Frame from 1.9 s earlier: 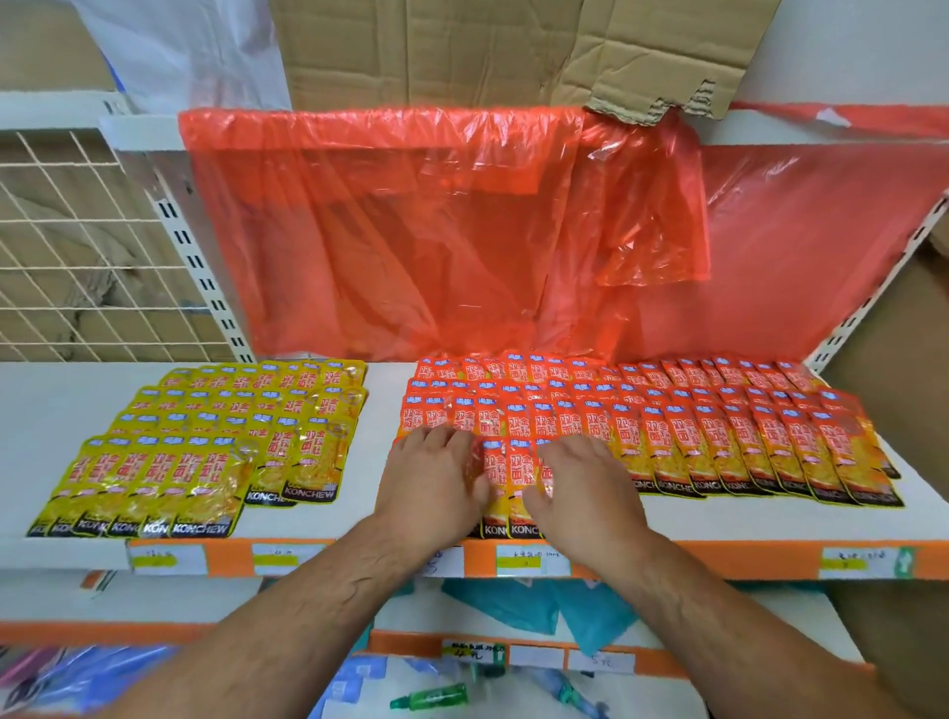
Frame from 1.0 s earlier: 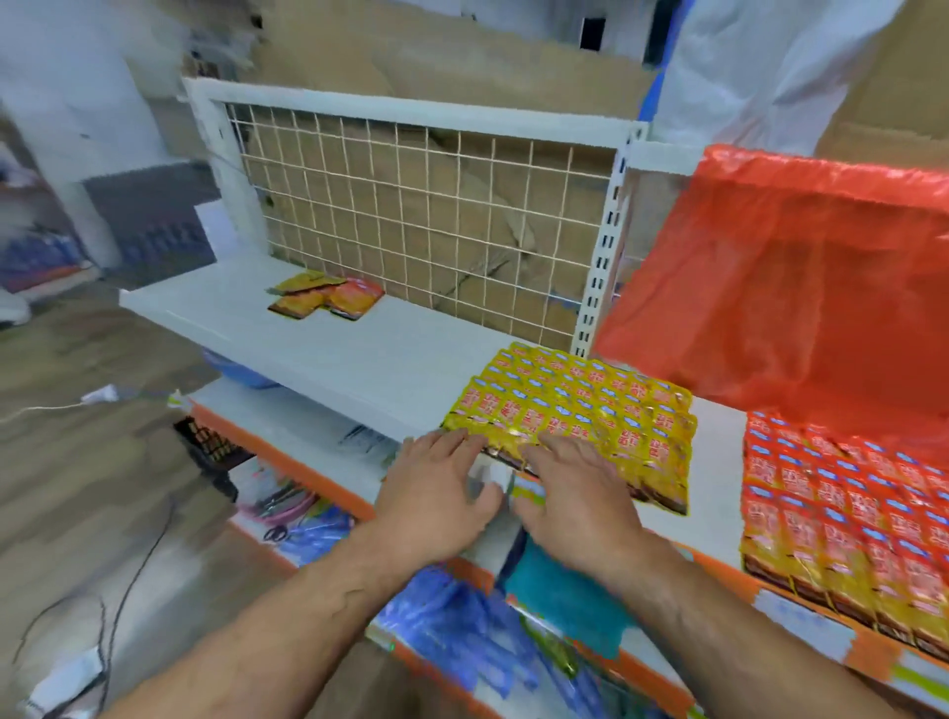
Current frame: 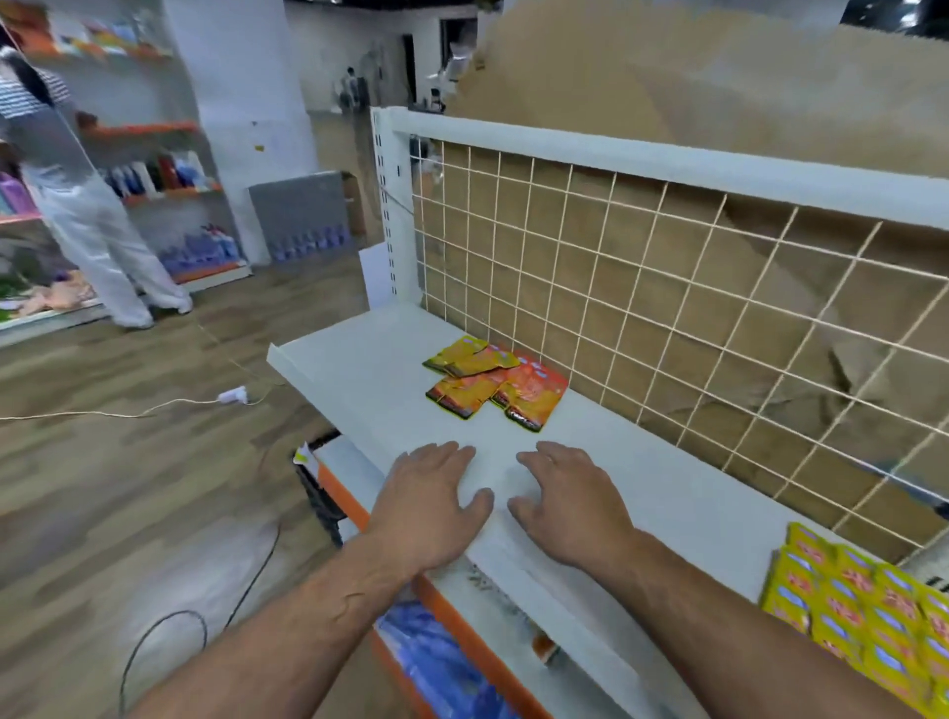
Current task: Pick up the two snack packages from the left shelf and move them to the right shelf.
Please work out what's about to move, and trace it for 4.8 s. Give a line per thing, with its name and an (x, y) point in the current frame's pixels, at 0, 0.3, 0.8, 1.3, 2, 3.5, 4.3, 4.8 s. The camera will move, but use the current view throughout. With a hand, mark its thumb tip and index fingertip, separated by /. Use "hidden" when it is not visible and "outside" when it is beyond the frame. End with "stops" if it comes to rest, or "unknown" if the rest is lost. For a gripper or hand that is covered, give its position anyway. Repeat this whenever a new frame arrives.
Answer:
red and orange snack packet: (467, 393) (467, 393) (467, 393) (475, 400) (477, 423) outside outside outside
red and orange snack packet: (535, 396) (535, 396) (530, 397) (538, 410) (531, 424) outside hidden hidden
left hand: (492, 486)/(472, 442) (468, 430)/(463, 410) (458, 403)/(452, 419) (469, 407)/(454, 377) (466, 424)/(466, 418) outside unknown
right hand: (510, 495)/(517, 449) (509, 446)/(520, 420) (520, 398)/(533, 405) (525, 404)/(561, 407) (526, 431)/(544, 424) outside unknown

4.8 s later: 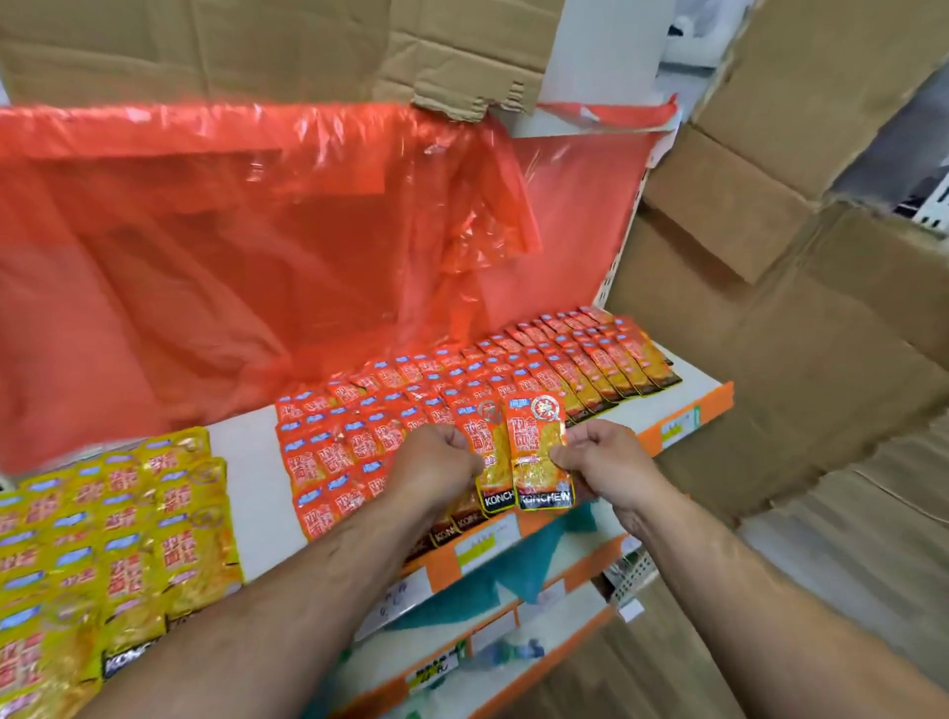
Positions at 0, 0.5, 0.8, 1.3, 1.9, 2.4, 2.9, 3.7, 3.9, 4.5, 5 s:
red and orange snack packet: (486, 452) (466, 476) (440, 483) (430, 483) (445, 479) (445, 479) (445, 479) hidden hidden hidden hidden
red and orange snack packet: (538, 451) (532, 415) (530, 431) (529, 435) (529, 444) (480, 467) (480, 467) hidden hidden hidden hidden
left hand: (475, 469)/(470, 465) (486, 452)/(490, 456) (484, 446)/(479, 448) (487, 444)/(478, 457) (484, 448)/(452, 419) (446, 481)/(412, 439) (329, 681)/(264, 657) unknown
right hand: (547, 451)/(560, 448) (535, 410)/(540, 400) (535, 425)/(538, 416) (536, 429)/(539, 420) (541, 439)/(563, 438) (483, 464)/(474, 420) (356, 626)/(315, 563) unknown

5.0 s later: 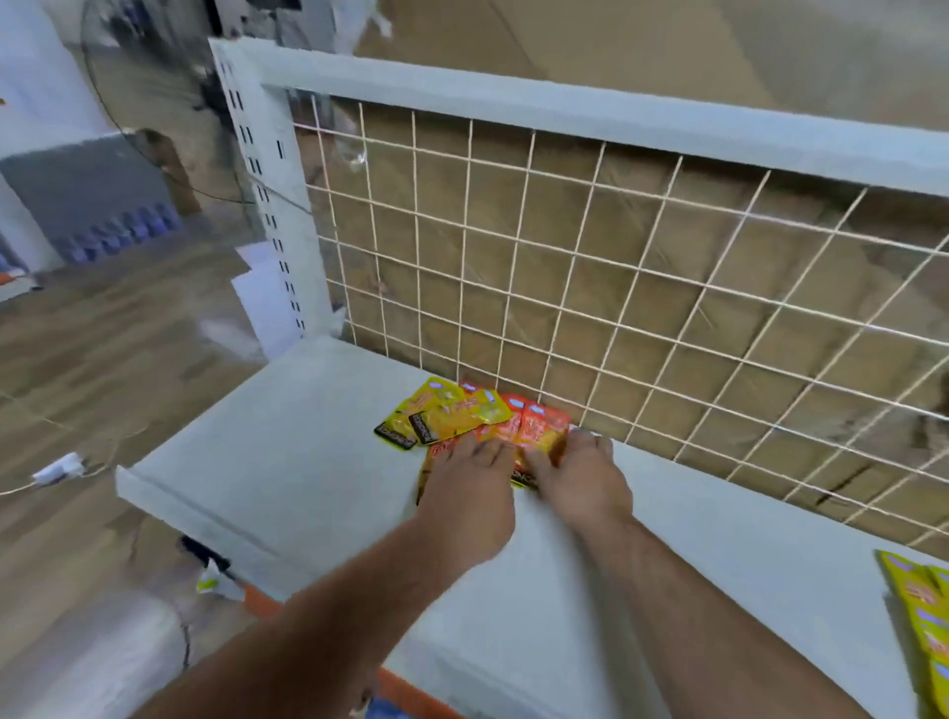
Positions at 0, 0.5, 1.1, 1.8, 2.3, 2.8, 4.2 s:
red and orange snack packet: (507, 420) (527, 448) (567, 517) (610, 609) outside outside outside
red and orange snack packet: (540, 437) (568, 480) (629, 566) (668, 639) outside hidden hidden
left hand: (498, 498)/(501, 465) (529, 478)/(526, 484) (537, 538)/(555, 511) (608, 619)/(597, 626) outside unknown
right hand: (529, 445)/(562, 445) (543, 490)/(590, 491) (621, 588)/(645, 589) (687, 667)/(684, 672) outside unknown

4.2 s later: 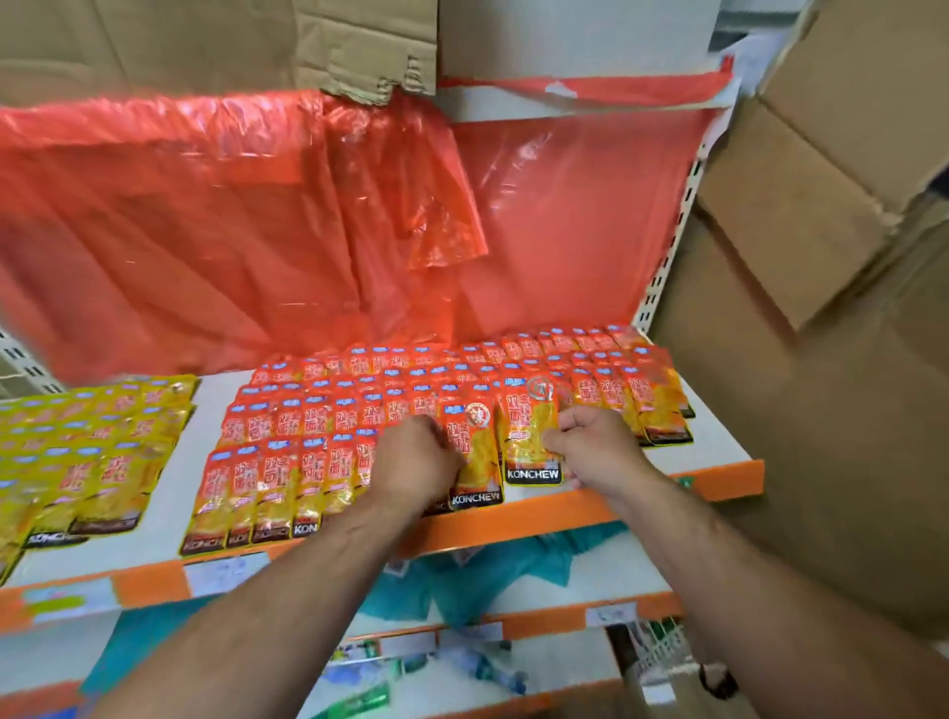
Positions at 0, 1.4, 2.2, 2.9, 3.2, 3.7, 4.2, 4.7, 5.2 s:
red and orange snack packet: (472, 454) (455, 465) (455, 465) hidden hidden hidden hidden hidden hidden
red and orange snack packet: (529, 430) (485, 457) (489, 474) hidden hidden hidden hidden hidden hidden
left hand: (461, 457)/(449, 456) (424, 445)/(420, 425) (291, 614)/(263, 564) outside outside outside outside outside outside
right hand: (544, 437)/(560, 440) (513, 457)/(516, 468) (318, 596)/(317, 518) outside outside outside outside outside outside

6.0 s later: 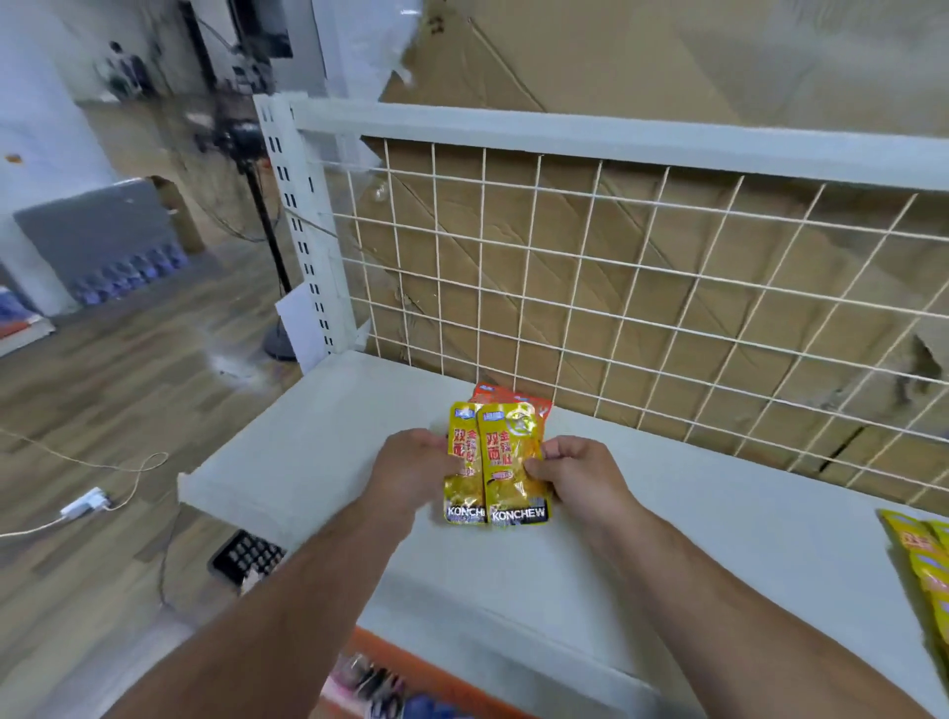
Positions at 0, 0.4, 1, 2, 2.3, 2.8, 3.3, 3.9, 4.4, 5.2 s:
yellow snack packet: (464, 463) (585, 547) outside outside outside outside outside hidden hidden hidden
yellow snack packet: (513, 463) (627, 542) outside outside outside outside outside outside outside hidden
left hand: (458, 470)/(454, 460) (568, 545)/(570, 538) outside outside outside outside outside outside outside (588, 695)/(543, 604)
right hand: (524, 470)/(538, 470) (645, 547)/(665, 554) outside outside outside outside outside outside outside (670, 692)/(656, 603)

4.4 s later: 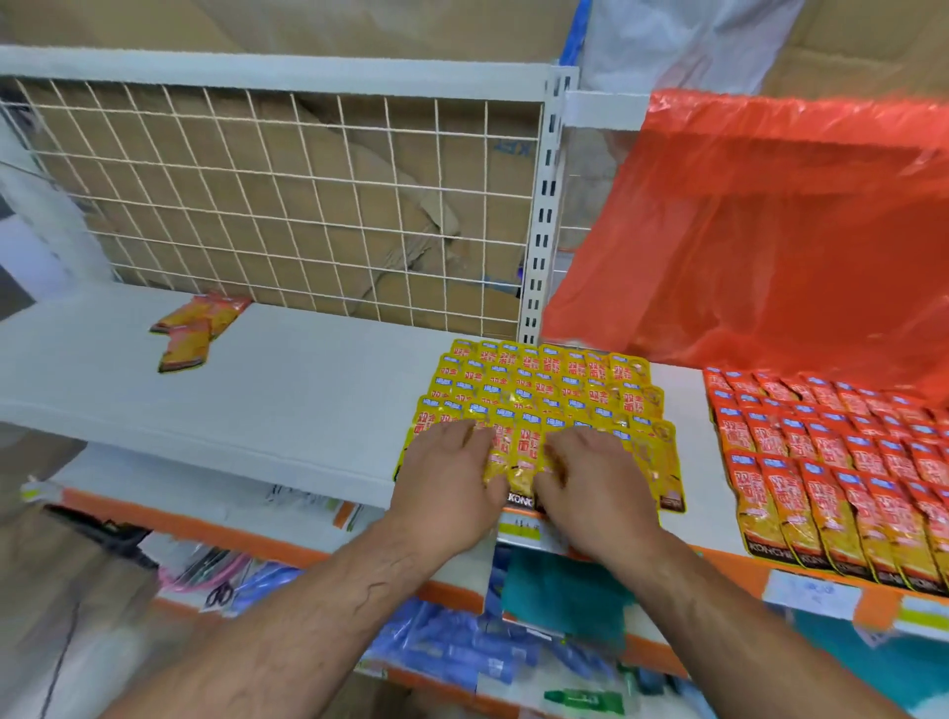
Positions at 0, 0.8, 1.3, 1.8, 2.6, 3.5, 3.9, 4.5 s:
red and orange snack packet: (187, 345) (187, 345) (187, 345) (193, 348) (149, 360) (270, 481) (498, 624) (923, 646)
red and orange snack packet: (224, 313) (224, 313) (224, 313) (224, 310) (227, 344) (299, 511) (564, 680) outside
left hand: (494, 478)/(480, 446) (119, 433)/(119, 397) (113, 370)/(116, 355) (180, 340)/(163, 337) (124, 359)/(135, 359) (250, 489)/(251, 480) (479, 635)/(473, 615) (927, 659)/(899, 636)
right hand: (540, 476)/(545, 450) (175, 425)/(198, 386) (174, 358)/(195, 346) (204, 301)/(241, 316) (206, 345)/(219, 336) (286, 492)/(305, 518) (555, 707)/outside outside

